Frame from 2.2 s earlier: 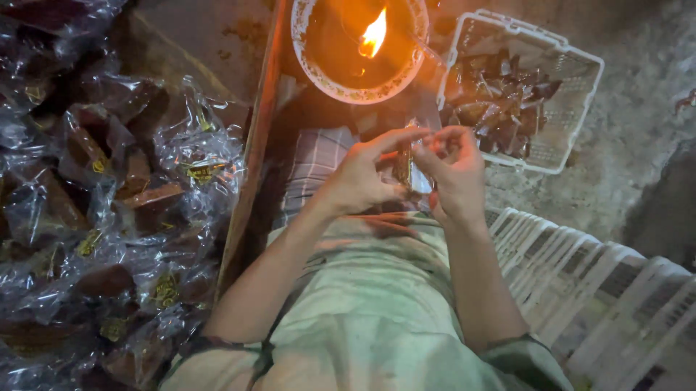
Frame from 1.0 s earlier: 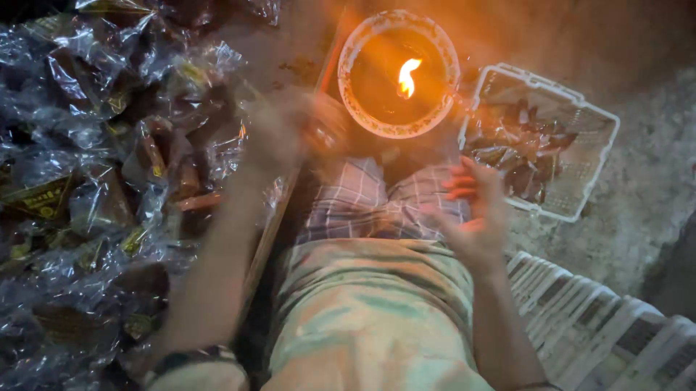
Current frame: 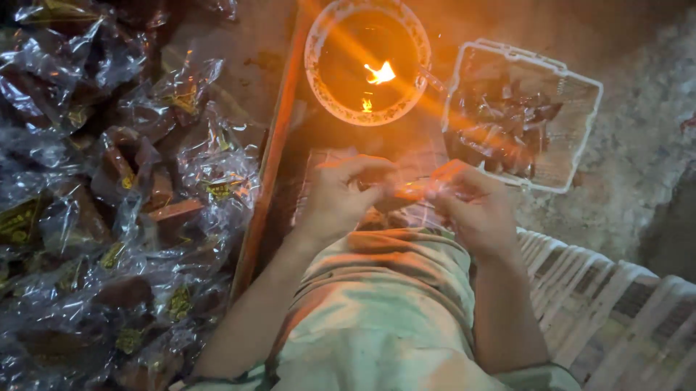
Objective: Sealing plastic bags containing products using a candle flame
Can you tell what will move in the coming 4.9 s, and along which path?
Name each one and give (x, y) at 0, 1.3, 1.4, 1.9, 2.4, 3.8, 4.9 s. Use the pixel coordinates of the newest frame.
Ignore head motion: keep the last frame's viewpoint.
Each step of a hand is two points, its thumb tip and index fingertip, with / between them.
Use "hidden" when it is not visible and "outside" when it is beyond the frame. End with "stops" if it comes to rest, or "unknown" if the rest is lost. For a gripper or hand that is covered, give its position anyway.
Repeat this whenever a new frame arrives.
brown triangular product in clear bag: (405, 195) (395, 178) (393, 176) (412, 171) (374, 112) (454, 188) hidden
brown triangular product in clear bag: (181, 96) (181, 96) (181, 96) (181, 96) (181, 96) (181, 96) (379, 213)
left hand: (391, 190)/(393, 173) (379, 156)/(369, 166) (375, 151)/(365, 162) (408, 168)/(404, 145) (373, 106)/(372, 120) (409, 215)/(410, 161) (355, 165)/(388, 198)
right hand: (430, 196)/(444, 195) (428, 171)/(437, 177) (431, 168)/(436, 183) (443, 166)/(458, 158) (473, 180)/(477, 174) (455, 178)/(458, 189) (403, 208)/(403, 210)

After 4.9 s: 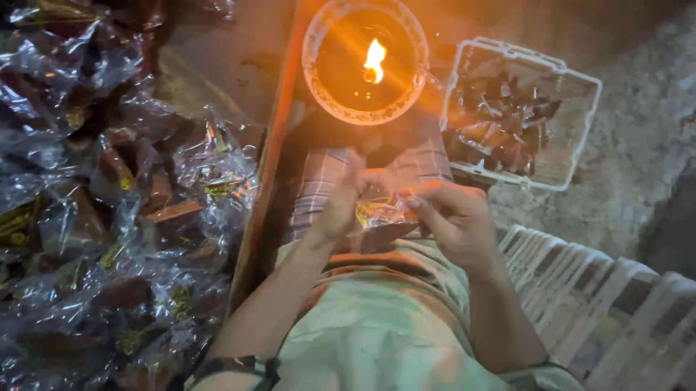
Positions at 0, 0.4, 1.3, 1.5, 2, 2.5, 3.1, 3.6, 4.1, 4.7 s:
brown triangular product in clear bag: (381, 206) (416, 203) (416, 196) (417, 190) (406, 188) (400, 148) (373, 113) (376, 140) (407, 173) hidden
left hand: (358, 159)/(390, 192) (405, 196)/(407, 203) (398, 195)/(413, 164) (396, 184)/(408, 193) (383, 166)/(383, 174) (401, 164)/(393, 149) (378, 116)/(375, 130) (389, 127)/(380, 127) (412, 196)/(413, 153) (277, 141)/(283, 120)
right hand: (404, 201)/(405, 204) (466, 204)/(457, 156) (455, 183)/(468, 166) (472, 173)/(463, 182) (444, 177)/(449, 186) (484, 178)/(496, 189) (483, 179)/(492, 191) (442, 173)/(449, 179) (424, 175)/(433, 183) (551, 177)/(559, 177)

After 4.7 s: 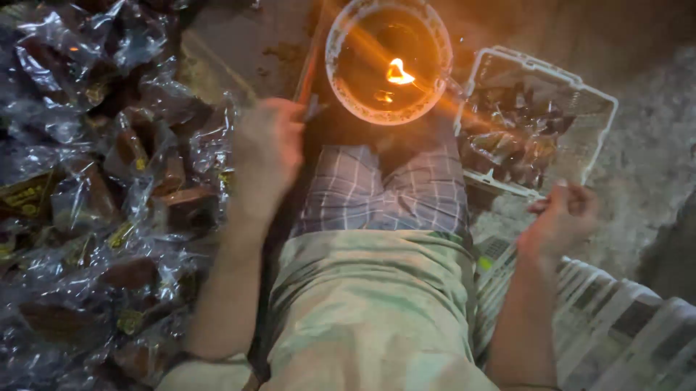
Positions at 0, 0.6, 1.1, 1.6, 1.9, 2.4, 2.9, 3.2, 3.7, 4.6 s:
brown triangular product in clear bag: hidden (254, 132) (389, 175) (403, 187) (421, 192) (405, 186) (402, 178) (418, 188) (426, 194) (415, 181)
left hand: (290, 133)/(297, 111) (265, 154)/(264, 124) (386, 188)/(393, 149) (404, 217)/(401, 149) (414, 214)/(423, 186) (414, 192)/(398, 156) (401, 162)/(389, 162) (417, 178)/(407, 185) (415, 198)/(411, 192) (412, 170)/(401, 170)
right hand: (563, 185)/(571, 186) (487, 171)/(490, 169) (416, 186)/(417, 171) (510, 166)/(510, 152) (476, 172)/(470, 174) (443, 215)/(469, 179) (418, 208)/(432, 204) (413, 191)/(430, 191) (438, 206)/(460, 169) (430, 186)/(444, 172)

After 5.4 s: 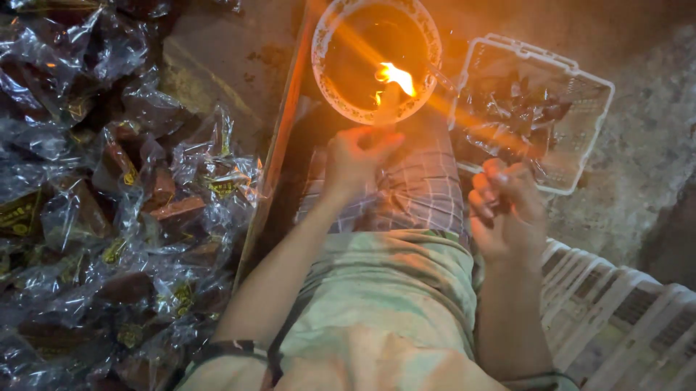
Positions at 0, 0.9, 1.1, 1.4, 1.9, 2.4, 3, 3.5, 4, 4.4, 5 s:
brown triangular product in clear bag: (384, 117) (387, 144) (412, 172) (410, 176) (467, 186) hidden hidden hidden hidden hidden hidden
brown triangular product in clear bag: (210, 139) (210, 139) (210, 139) (210, 139) (210, 139) (210, 139) (220, 151) (327, 158) (383, 203) (379, 176) (407, 192)
left hand: (399, 139)/(382, 150) (411, 144)/(403, 145) (424, 179)/(415, 187) (422, 194)/(415, 148) (426, 231)/(439, 159) (184, 146)/(181, 147) (230, 163)/(204, 139) (329, 160)/(314, 114) (378, 155)/(381, 159) (399, 177)/(363, 142) (388, 187)/(387, 180)
right hand: (498, 178)/(516, 198) (448, 179)/(454, 182) (417, 171)/(426, 168) (424, 178)/(431, 188) (457, 166)/(466, 166) (491, 169)/(498, 166) (456, 175)/(461, 171) (391, 197)/(423, 141) (385, 206)/(384, 189) (404, 191)/(402, 174) (415, 201)/(432, 163)

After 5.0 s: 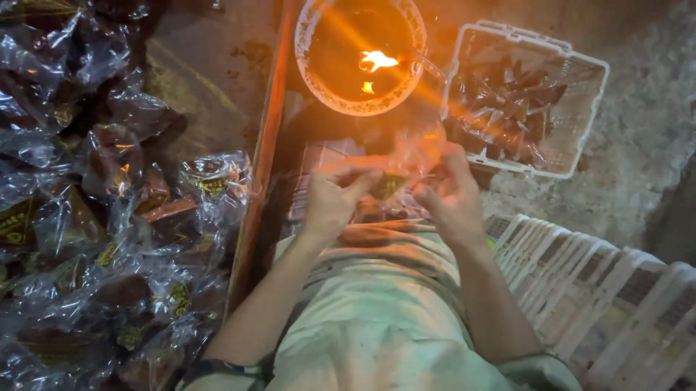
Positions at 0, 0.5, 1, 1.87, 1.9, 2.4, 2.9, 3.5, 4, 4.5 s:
brown triangular product in clear bag: (397, 179) (412, 200) (405, 181) (404, 179) (404, 180) (398, 168) (411, 165) (370, 102) (393, 136) (403, 166)
left hand: (382, 176)/(380, 169) (396, 186)/(392, 172) (388, 180)/(395, 158) (397, 178)/(396, 171) (392, 175)/(390, 178) (379, 147)/(377, 150) (414, 168)/(407, 146) (385, 96)/(382, 112) (418, 151)/(406, 165) (411, 195)/(417, 145)
right hand: (409, 189)/(425, 150) (498, 155)/(488, 129) (456, 156)/(479, 138) (419, 179)/(435, 181) (422, 176)/(439, 179) (438, 160)/(454, 178) (442, 166)/(461, 161) (478, 180)/(484, 175) (432, 168)/(440, 158) (414, 174)/(424, 172)

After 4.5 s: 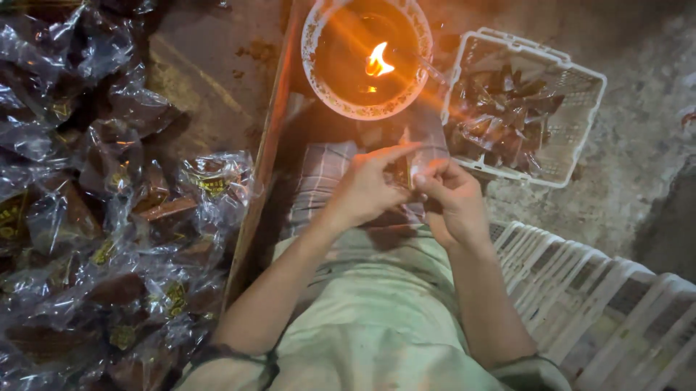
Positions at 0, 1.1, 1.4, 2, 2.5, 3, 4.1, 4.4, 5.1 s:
brown triangular product in clear bag: (139, 108) (146, 79) (346, 133) (402, 196) (415, 203) (448, 233) (411, 179) (397, 172) (392, 133)
left hand: (413, 197)/(419, 148) (106, 66)/(105, 63) (329, 148)/(309, 99) (401, 182)/(398, 183) (413, 210)/(411, 196) (422, 237)/(428, 224) (391, 175)/(386, 169) (391, 163)/(385, 162) (408, 151)/(392, 139)
right hand: (416, 177)/(426, 174) (466, 163)/(470, 158) (392, 189)/(419, 136) (448, 164)/(451, 150) (446, 189)/(482, 138) (462, 194)/(486, 187) (467, 159)/(484, 151) (412, 175)/(429, 164) (456, 166)/(474, 184)

